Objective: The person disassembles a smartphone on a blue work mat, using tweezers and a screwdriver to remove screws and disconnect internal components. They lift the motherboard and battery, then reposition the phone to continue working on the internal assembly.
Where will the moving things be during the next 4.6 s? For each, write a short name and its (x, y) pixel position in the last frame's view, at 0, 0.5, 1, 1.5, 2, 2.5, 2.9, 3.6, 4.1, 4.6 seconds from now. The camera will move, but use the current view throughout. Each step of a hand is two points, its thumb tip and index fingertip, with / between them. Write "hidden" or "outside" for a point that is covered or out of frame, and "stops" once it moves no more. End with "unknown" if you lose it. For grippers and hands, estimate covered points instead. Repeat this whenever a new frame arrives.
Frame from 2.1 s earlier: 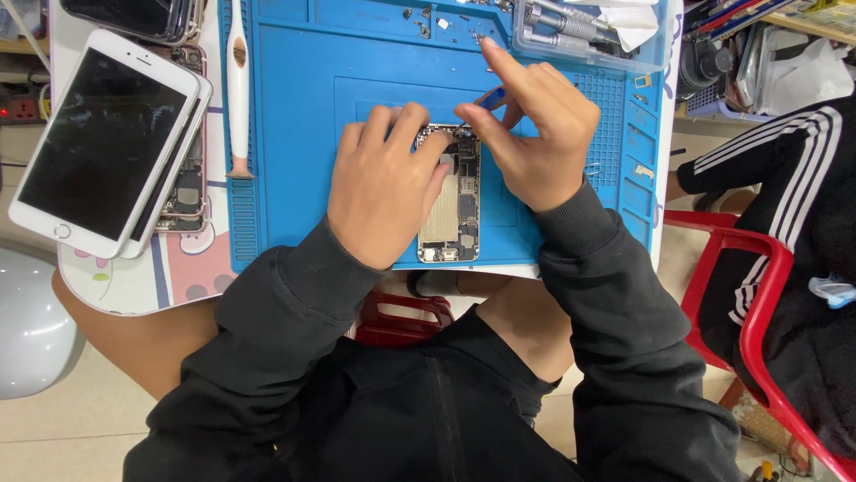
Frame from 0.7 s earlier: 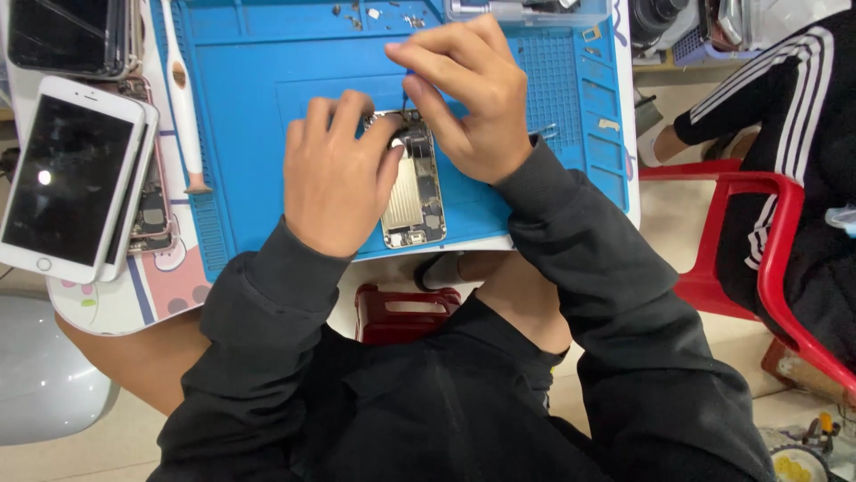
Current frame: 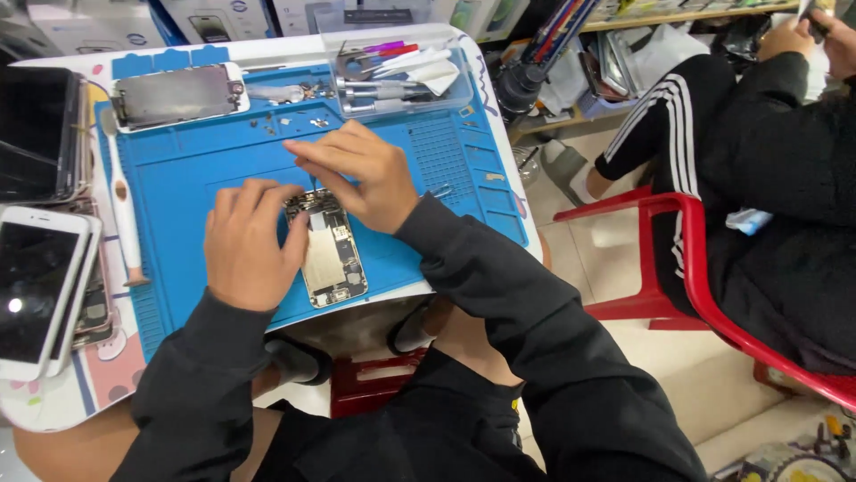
blue-handled screwdriver: (313, 179) hidden hidden hidden hidden hidden hidden (359, 106) (366, 76) (394, 62)
left hand: (298, 215)/(297, 194) (299, 203)/(277, 206) (293, 194)/(279, 199) (296, 203)/(295, 184) (306, 202)/(299, 193) (305, 203)/(295, 195) (297, 202)/(287, 198) (299, 202)/(298, 203) (300, 198)/(296, 199) (297, 193)/(295, 192)
right hand: (305, 167)/(285, 151) (299, 186)/(280, 163) (298, 178)/(276, 170) (318, 173)/(308, 142) (300, 166)/(282, 163) (287, 163)/(270, 168) (288, 176)/(261, 158) (366, 94)/(386, 96) (392, 89)/(398, 89) (414, 70)/(404, 63)

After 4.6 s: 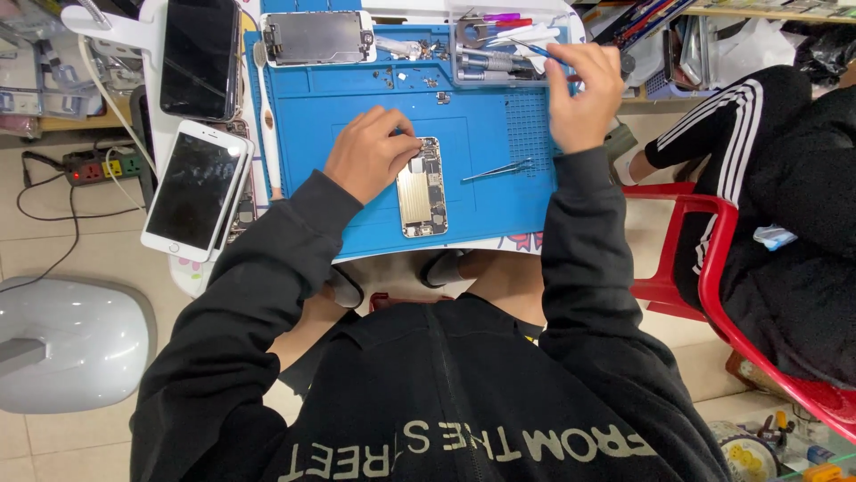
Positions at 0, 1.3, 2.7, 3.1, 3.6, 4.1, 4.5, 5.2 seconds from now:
blue-handled screwdriver: (543, 52) (509, 49) stops
white-handled screwdriver: hidden (513, 25) (468, 119) (461, 97) (446, 102) (452, 103) (449, 105) (473, 109)
left hand: (418, 147)/(416, 146) (405, 119)/(400, 112) (405, 118)/(403, 99) (408, 123)/(402, 105) (406, 111)/(402, 101) (416, 117)/(410, 107) (416, 116)/(414, 111) (418, 110)/(413, 119)
right hand: (552, 58)/(545, 49) (519, 26)/(529, 23) (458, 114)/(461, 119) (461, 96)/(452, 93) (445, 105)/(440, 98) (459, 99)/(452, 100) (455, 102)/(447, 102) (481, 104)/(450, 108)

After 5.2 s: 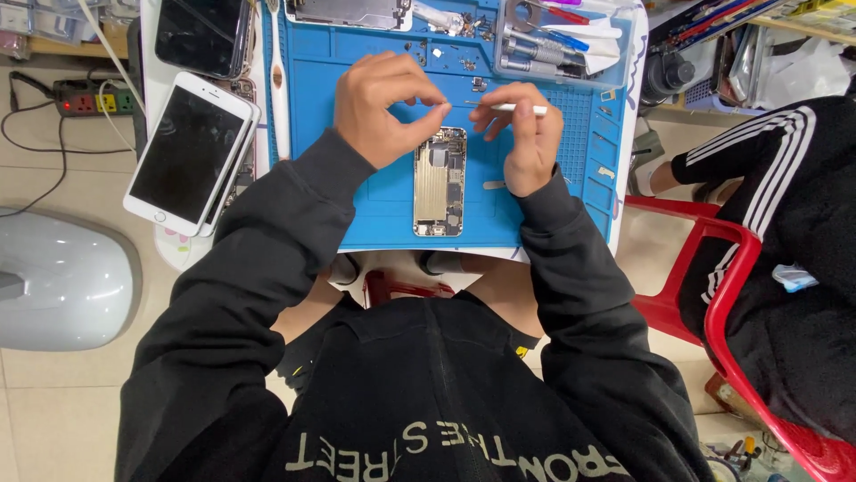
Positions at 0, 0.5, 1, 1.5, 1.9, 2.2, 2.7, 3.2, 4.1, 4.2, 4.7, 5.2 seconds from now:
white-handled screwdriver: (511, 107) (518, 104) (507, 105) (501, 104) (503, 106) (502, 106) (502, 107) (503, 104) (505, 103) (505, 104) (509, 106) (480, 125)
left hand: (447, 98)/(440, 108) (447, 92)/(445, 98) (453, 96)/(442, 103) (451, 97)/(445, 103) (456, 99)/(447, 104) (456, 98)/(448, 105) (459, 109)/(451, 96) (454, 103)/(452, 109) (455, 102)/(453, 110) (449, 104)/(453, 110) (441, 120)/(439, 123) (447, 120)/(438, 124)
right hand: (521, 105)/(483, 102) (527, 99)/(499, 100) (501, 105)/(491, 97) (495, 103)/(487, 100) (496, 101)/(486, 100) (495, 103)/(485, 101) (498, 104)/(487, 103) (501, 101)/(489, 101) (499, 98)/(488, 100) (501, 94)/(484, 105) (503, 91)/(492, 109) (467, 121)/(466, 132)

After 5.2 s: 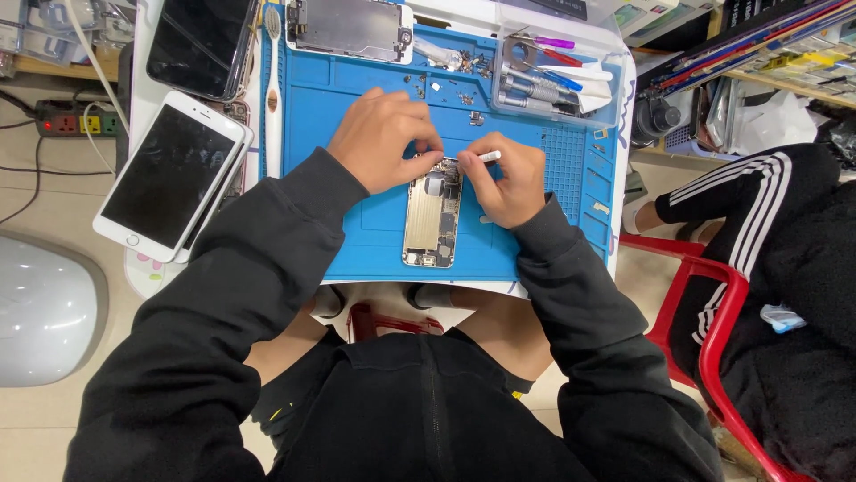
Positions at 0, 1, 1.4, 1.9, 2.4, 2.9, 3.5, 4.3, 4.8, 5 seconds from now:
white-handled screwdriver: (477, 158) (462, 160) (461, 162) (458, 167) (454, 171) (457, 175) (453, 170) stops
right hand: (465, 153)/(463, 164) (445, 155)/(454, 165) (439, 163)/(441, 143) (471, 162)/(446, 134) (460, 152)/(454, 141) (467, 172)/(449, 161) (459, 167)/(455, 156) (460, 165)/(444, 150) (450, 163)/(448, 151) (460, 163)/(444, 145)

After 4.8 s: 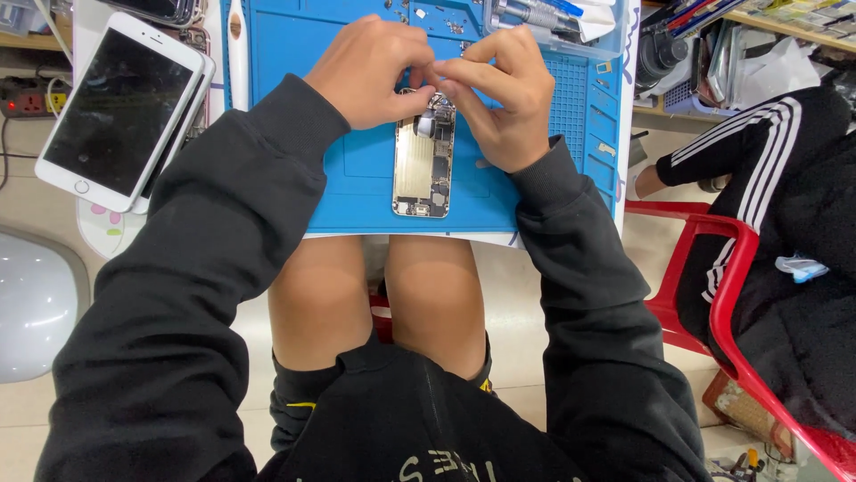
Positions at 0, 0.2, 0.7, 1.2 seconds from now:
white-handled screwdriver: (439, 86) (442, 82) (438, 87) (458, 80)
right hand: (443, 79)/(439, 64) (454, 76)/(434, 49) (444, 79)/(435, 60) (467, 71)/(458, 65)

